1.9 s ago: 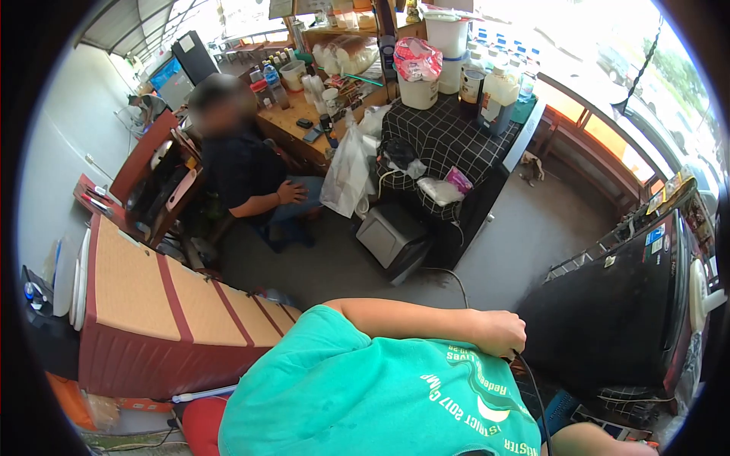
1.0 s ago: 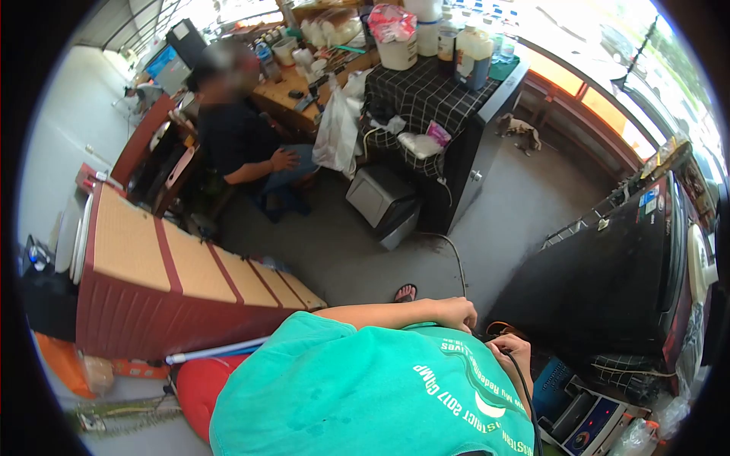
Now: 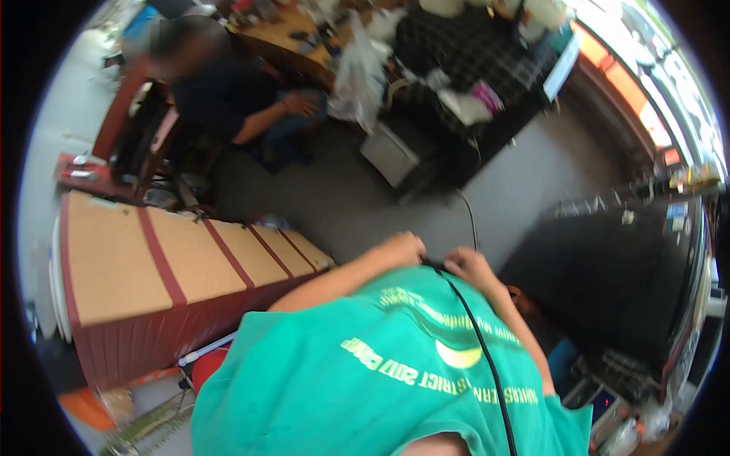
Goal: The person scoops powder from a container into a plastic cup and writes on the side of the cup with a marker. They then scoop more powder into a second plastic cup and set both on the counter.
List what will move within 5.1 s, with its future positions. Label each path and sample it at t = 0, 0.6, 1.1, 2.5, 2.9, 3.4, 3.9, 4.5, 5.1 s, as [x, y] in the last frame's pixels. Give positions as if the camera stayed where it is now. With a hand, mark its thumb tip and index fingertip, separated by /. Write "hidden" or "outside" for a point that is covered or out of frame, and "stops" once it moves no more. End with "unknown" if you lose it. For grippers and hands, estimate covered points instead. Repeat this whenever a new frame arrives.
left hand: [416, 258]/[419, 255] [424, 189]/[427, 186] [458, 155]/[457, 150] [337, 228]/[338, 233] [296, 243]/[300, 249] [278, 238]/[285, 245] [235, 181]/[243, 186] [203, 153]/[205, 159] [175, 144]/[176, 147]
right hand: [448, 265]/[449, 255] [433, 232]/[437, 221] [565, 164]/[532, 135] [625, 51]/[589, 82] [159, 14]/[177, 30] [102, 78]/[105, 88] [167, 97]/[167, 94] [173, 89]/[175, 87] [172, 95]/[181, 92]

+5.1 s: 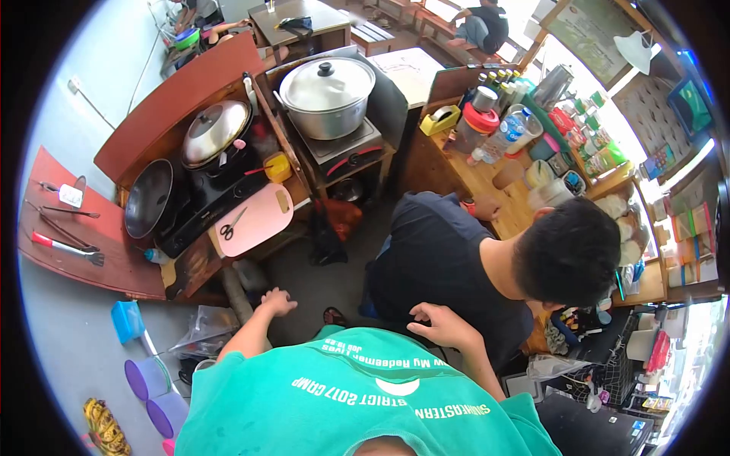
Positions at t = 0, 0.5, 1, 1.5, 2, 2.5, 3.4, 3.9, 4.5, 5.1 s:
left hand: [297, 303]/[289, 297] [324, 164]/[325, 162] [327, 152]/[327, 152] [327, 160]/[323, 155] [328, 162]/[322, 156] stops
right hand: [410, 325]/[415, 311] [402, 314]/[412, 305] [359, 290]/[373, 293] [365, 296]/[364, 304] [367, 296]/[366, 304] [369, 293]/[368, 301] [374, 285]/[374, 294] [377, 284]/[376, 293] [374, 290]/[373, 299] [366, 306]/[366, 313]

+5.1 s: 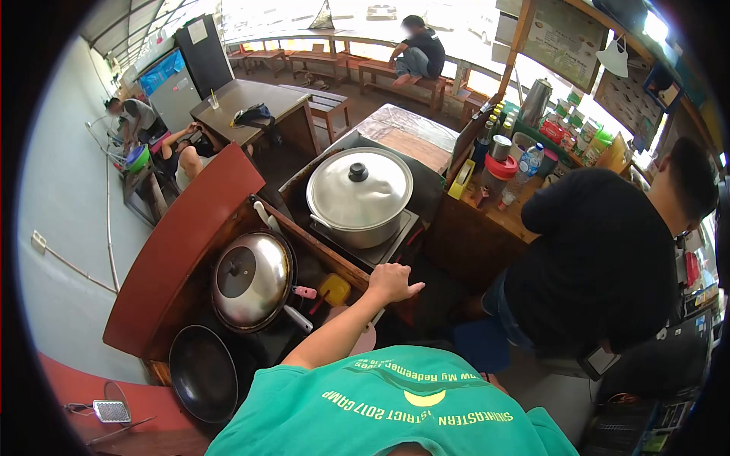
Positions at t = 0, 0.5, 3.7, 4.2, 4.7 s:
left hand: [422, 284]/[403, 275] [422, 284]/[402, 277] [420, 287]/[400, 278] [450, 289]/[441, 281] [506, 273]/[499, 265]

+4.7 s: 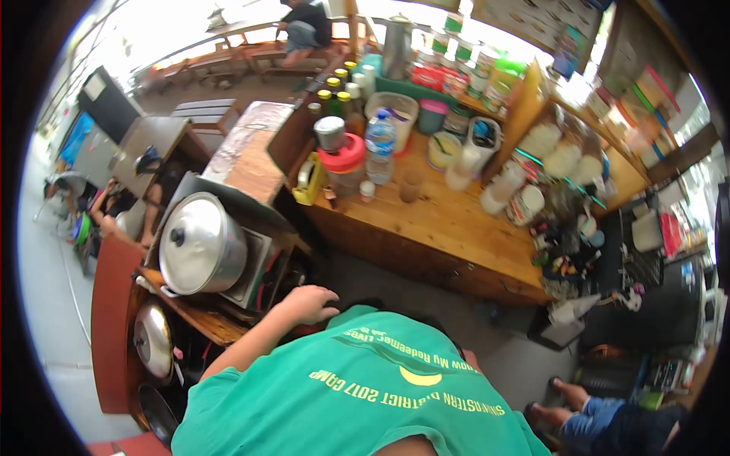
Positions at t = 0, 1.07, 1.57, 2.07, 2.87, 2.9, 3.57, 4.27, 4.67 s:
brown translucent plastic cup: [411, 186] [413, 180] hidden hidden [534, 241] stops
water bottle with blue cap: [380, 148] [380, 148] [380, 148] [380, 148] [386, 149] [388, 148] [484, 196] [539, 219] [525, 220]
left hand: [336, 311]/[334, 297] [356, 179]/[362, 176] unknown
right hand: [451, 350]/[453, 352] [406, 192]/[420, 175] unknown

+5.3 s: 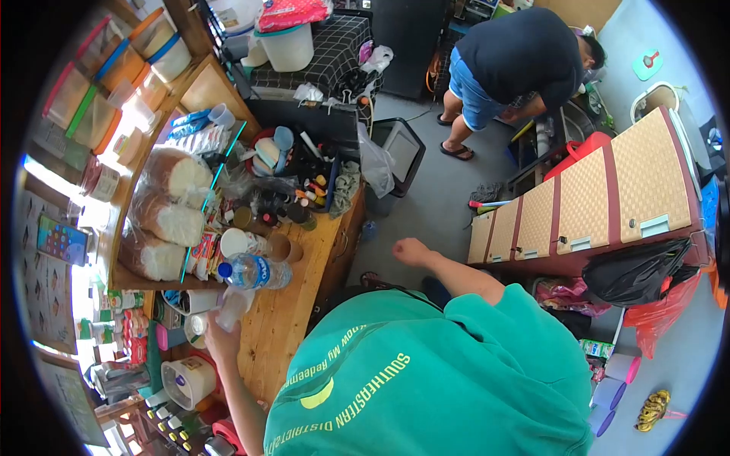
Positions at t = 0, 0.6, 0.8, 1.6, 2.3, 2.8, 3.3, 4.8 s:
stack of clear plastic cups: [232, 309] [266, 349] [253, 355] [278, 352] [310, 325] [303, 326] [293, 339] [250, 355]
square plastic tub of powder: [189, 381] [189, 381] [189, 381] [189, 381] [185, 380] [195, 383] [209, 394] [209, 386]
purple plastic scoop: [181, 380] [181, 380] [181, 380] [181, 380] [181, 380] [181, 380] [181, 380] [203, 379]
left hand: [236, 321]/[219, 312] [274, 383]/[263, 371] [272, 394]/[252, 380] [256, 394]/[225, 377] [184, 382]/[190, 376] [203, 388]/[206, 384] [217, 391]/[227, 394] [205, 376]/[208, 377]
right hand: [394, 254]/[395, 252] [279, 345]/[281, 335] [230, 368]/[232, 361] [271, 391]/[244, 371] [286, 363]/[266, 342] [293, 364]/[267, 350] [282, 377]/[257, 366] [229, 390]/[208, 366]

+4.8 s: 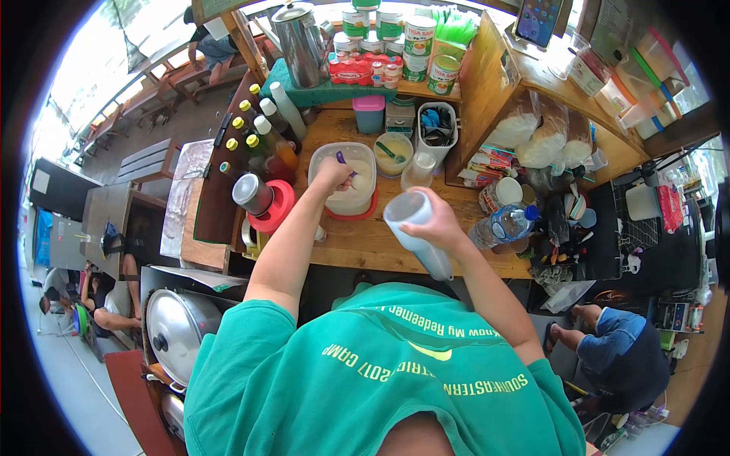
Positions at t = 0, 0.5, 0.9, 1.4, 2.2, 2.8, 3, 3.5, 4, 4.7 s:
stack of clear plastic cups: [419, 233] [393, 206] [392, 210] [394, 204] [394, 216] [392, 206] [417, 224] [458, 274] [474, 298] [502, 296]
left hand: [351, 168]/[351, 173] [356, 170]/[355, 166] [358, 173]/[351, 175] [349, 163]/[350, 169] [349, 165]/[349, 172] [354, 173]/[357, 157] [348, 175]/[349, 145] [430, 269]/[434, 264] [465, 206]/[459, 206] [418, 187]/[411, 184]
right hand: [401, 226]/[410, 190] [361, 197]/[382, 162] [366, 205]/[386, 167] [364, 200]/[385, 163] [368, 212]/[389, 175] [368, 207]/[386, 166] [401, 229]/[413, 184] [448, 268]/[440, 240] [461, 278]/[457, 264] [491, 291]/[484, 270]

